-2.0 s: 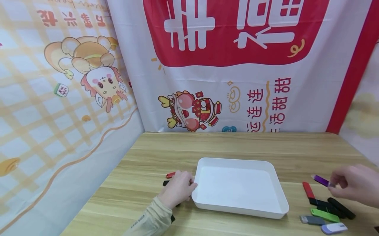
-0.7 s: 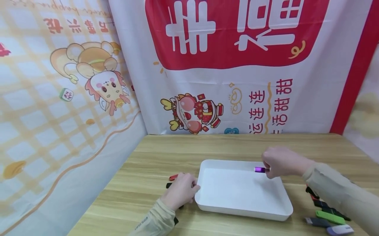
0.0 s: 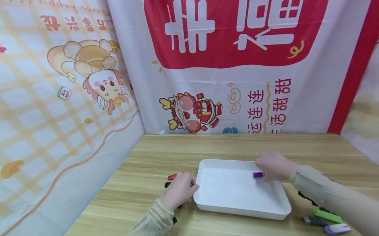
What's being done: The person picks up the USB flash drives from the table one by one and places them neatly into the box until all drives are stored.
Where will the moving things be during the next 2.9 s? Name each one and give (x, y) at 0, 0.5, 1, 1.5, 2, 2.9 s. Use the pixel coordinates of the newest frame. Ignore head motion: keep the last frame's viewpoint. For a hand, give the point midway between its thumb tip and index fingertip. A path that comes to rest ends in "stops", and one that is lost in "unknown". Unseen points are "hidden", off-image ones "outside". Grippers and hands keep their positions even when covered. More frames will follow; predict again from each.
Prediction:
right hand: (260, 175) (259, 174) (258, 173) (260, 173) (260, 172) (267, 166)

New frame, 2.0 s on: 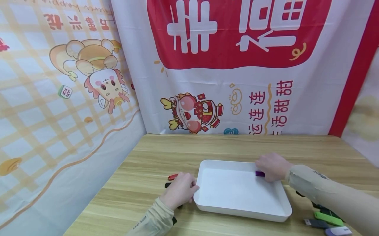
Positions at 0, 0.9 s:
right hand: (261, 173) (268, 167)

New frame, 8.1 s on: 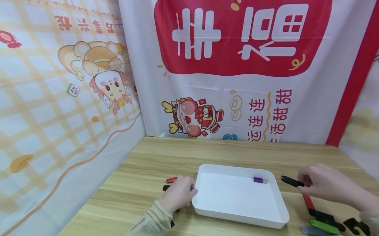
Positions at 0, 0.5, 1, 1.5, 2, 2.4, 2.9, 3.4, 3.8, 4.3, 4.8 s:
black rounded USB flash drive: (293, 182) (275, 177) (264, 181) (261, 181) (260, 183) stops
right hand: (296, 188) (277, 182) (267, 184) (264, 184) stops

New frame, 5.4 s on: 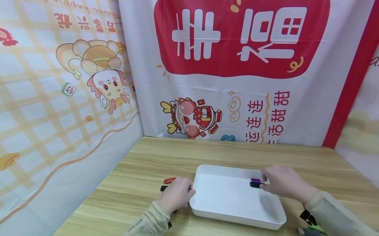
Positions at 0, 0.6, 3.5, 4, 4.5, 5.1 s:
white and lavender USB flash drive: hidden hidden outside outside outside (323, 221)
right hand: (261, 186) (290, 190) (329, 233) unknown

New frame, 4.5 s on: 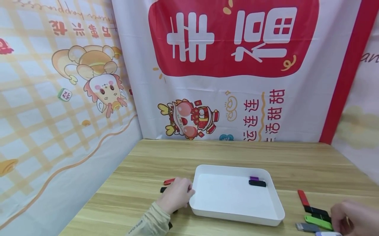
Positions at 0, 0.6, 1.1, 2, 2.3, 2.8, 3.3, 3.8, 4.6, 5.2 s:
white and lavender USB flash drive: (329, 234) (321, 216) (300, 193) (271, 183) (262, 185) (256, 182) (255, 186) (258, 186) stops
right hand: (331, 233) (326, 218) (303, 198) (276, 188) (266, 188) (259, 183) (261, 184) (259, 184) (261, 185) (304, 194)

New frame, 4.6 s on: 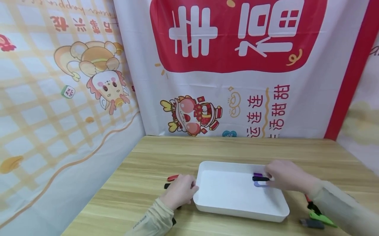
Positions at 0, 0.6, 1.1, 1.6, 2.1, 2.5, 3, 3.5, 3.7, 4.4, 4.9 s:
right hand: (266, 182) (309, 192) (318, 194) (315, 208) (315, 220) (316, 220) (315, 220) (313, 221) (313, 222) (312, 222) (313, 219)

